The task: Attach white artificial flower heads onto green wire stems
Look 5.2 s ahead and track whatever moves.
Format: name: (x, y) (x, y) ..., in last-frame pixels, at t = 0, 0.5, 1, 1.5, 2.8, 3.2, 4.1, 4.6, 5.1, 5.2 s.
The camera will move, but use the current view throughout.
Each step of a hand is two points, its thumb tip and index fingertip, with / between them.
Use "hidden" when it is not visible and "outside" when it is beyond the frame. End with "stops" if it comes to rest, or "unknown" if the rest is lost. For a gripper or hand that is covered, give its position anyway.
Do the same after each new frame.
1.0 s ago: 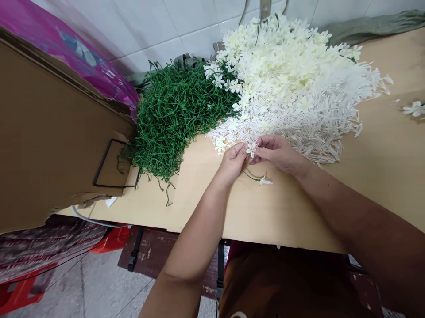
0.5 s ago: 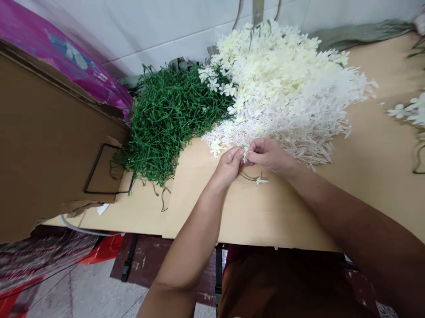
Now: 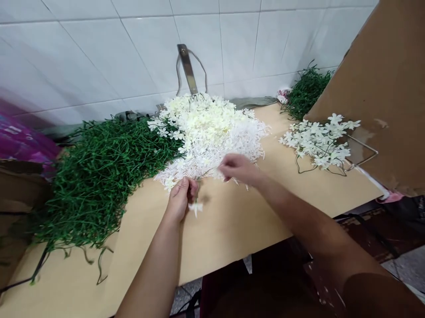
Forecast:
left hand: (193, 174)/(194, 188) (203, 176)/(199, 189) (198, 179)/(199, 190) stops
right hand: (218, 170)/(227, 168) (286, 149)/(291, 151) (204, 166)/(203, 167) (252, 130)/(248, 129) unknown

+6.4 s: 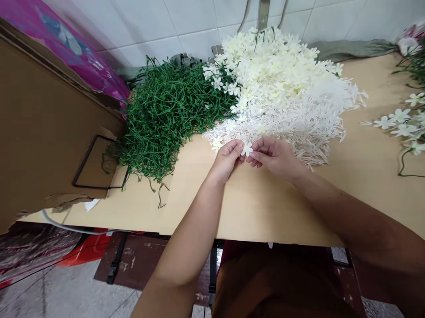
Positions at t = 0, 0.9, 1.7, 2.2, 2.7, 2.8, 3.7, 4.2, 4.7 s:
white flower head: (247, 149) (247, 152) (246, 151) (250, 150) (248, 147) (249, 149) (250, 146) (251, 149) (262, 137)
left hand: (249, 141)/(242, 151) (254, 145)/(245, 151) (251, 143)/(241, 148) (255, 147)/(247, 146) (253, 146)/(244, 147) (253, 146)/(243, 147) (188, 111)/(192, 116) (200, 86)/(202, 86) (246, 136)/(243, 134)
right hand: (245, 156)/(252, 151) (241, 154)/(251, 155) (241, 151)/(248, 156) (245, 149)/(250, 154) (247, 148)/(248, 146) (248, 148)/(249, 149) (244, 147)/(249, 153) (250, 145)/(250, 153) (263, 136)/(261, 141)

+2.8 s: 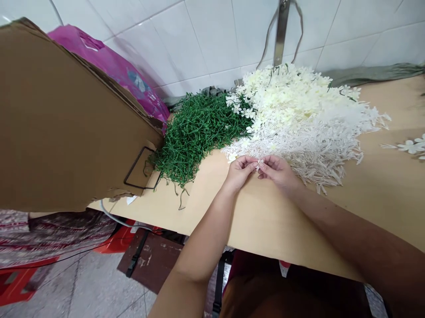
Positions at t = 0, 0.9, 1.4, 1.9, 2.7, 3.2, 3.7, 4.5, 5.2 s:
white flower head: (260, 164) (261, 162) (262, 165) (272, 155) (266, 161) (258, 171) (272, 145) (271, 156) (273, 158)
branched green wire stem: hidden hidden hidden (264, 166) (256, 167) (252, 167) (261, 140) (254, 168) (258, 168)
left hand: (264, 162)/(255, 162) (211, 131)/(214, 134) (223, 114)/(224, 113) (259, 152)/(256, 151) (263, 152)/(258, 154) (246, 140)/(246, 143) (214, 137)/(214, 139) (269, 156)/(267, 164) (269, 153)/(261, 160)
right hand: (257, 164)/(260, 165) (255, 162)/(260, 168) (260, 162)/(262, 168) (272, 154)/(272, 158) (265, 161)/(270, 164) (256, 168)/(262, 170) (269, 145)/(275, 145) (266, 156)/(275, 159) (270, 157)/(275, 159)

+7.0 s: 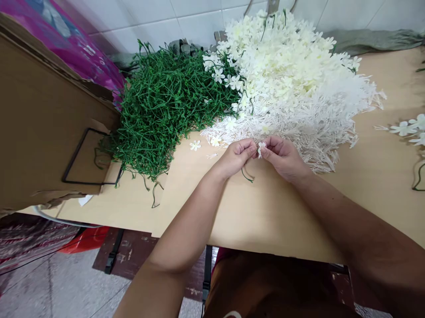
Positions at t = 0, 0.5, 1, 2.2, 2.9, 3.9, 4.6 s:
right hand: (255, 153)/(262, 152) (255, 150)/(261, 150) (260, 152)/(262, 149) (261, 149)/(264, 150) (265, 149)/(270, 147) (264, 152)/(268, 148) (259, 154)/(268, 153)

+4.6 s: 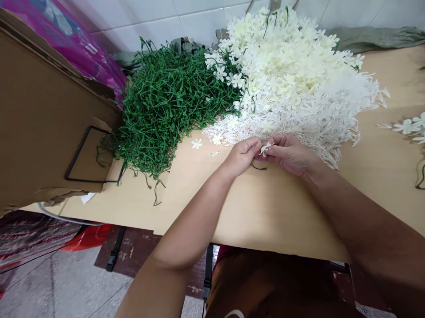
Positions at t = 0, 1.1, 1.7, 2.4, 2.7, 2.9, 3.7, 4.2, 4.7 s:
white flower head: (265, 149) (264, 149) (240, 207) stops
branched green wire stem: (254, 163) (256, 163) (247, 180) stops
white flower head: (217, 139) (217, 139) hidden hidden (219, 142) (220, 132) (252, 136) (249, 135) (255, 137)
spiky white flower piece: hidden hidden hidden hidden hidden (267, 139) (263, 139) (269, 137) (255, 146)
left hand: (270, 140)/(258, 155) (272, 140)/(258, 156) (205, 107)/(213, 127) (220, 137)/(220, 138) (219, 143)/(218, 142) (218, 134)/(218, 135) (254, 138)/(256, 134) (251, 136)/(253, 132) (250, 137)/(257, 134)
right hand: (261, 151)/(270, 150) (257, 151)/(269, 150) (267, 181)/(257, 184) (264, 138)/(260, 141) (262, 142)/(258, 146) (265, 136)/(261, 140) (261, 135)/(269, 136) (270, 133)/(272, 133) (251, 137)/(259, 144)

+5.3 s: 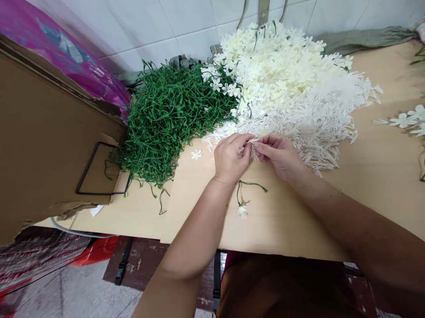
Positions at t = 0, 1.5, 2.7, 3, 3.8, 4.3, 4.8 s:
white flower head: (253, 141) (252, 142) (250, 140) (243, 139) (251, 144) (253, 143) (254, 140)
left hand: (247, 143)/(255, 138) (222, 126)/(214, 120) (253, 136)/(245, 144) (248, 134)/(240, 143) (256, 138)/(248, 149) (255, 140)/(249, 141) (257, 139)/(249, 141)
right hand: (248, 144)/(258, 147) (257, 147)/(261, 146) (261, 143)/(258, 143) (262, 144)/(259, 145) (255, 145)/(257, 148) (253, 144)/(258, 143) (250, 147)/(257, 139)

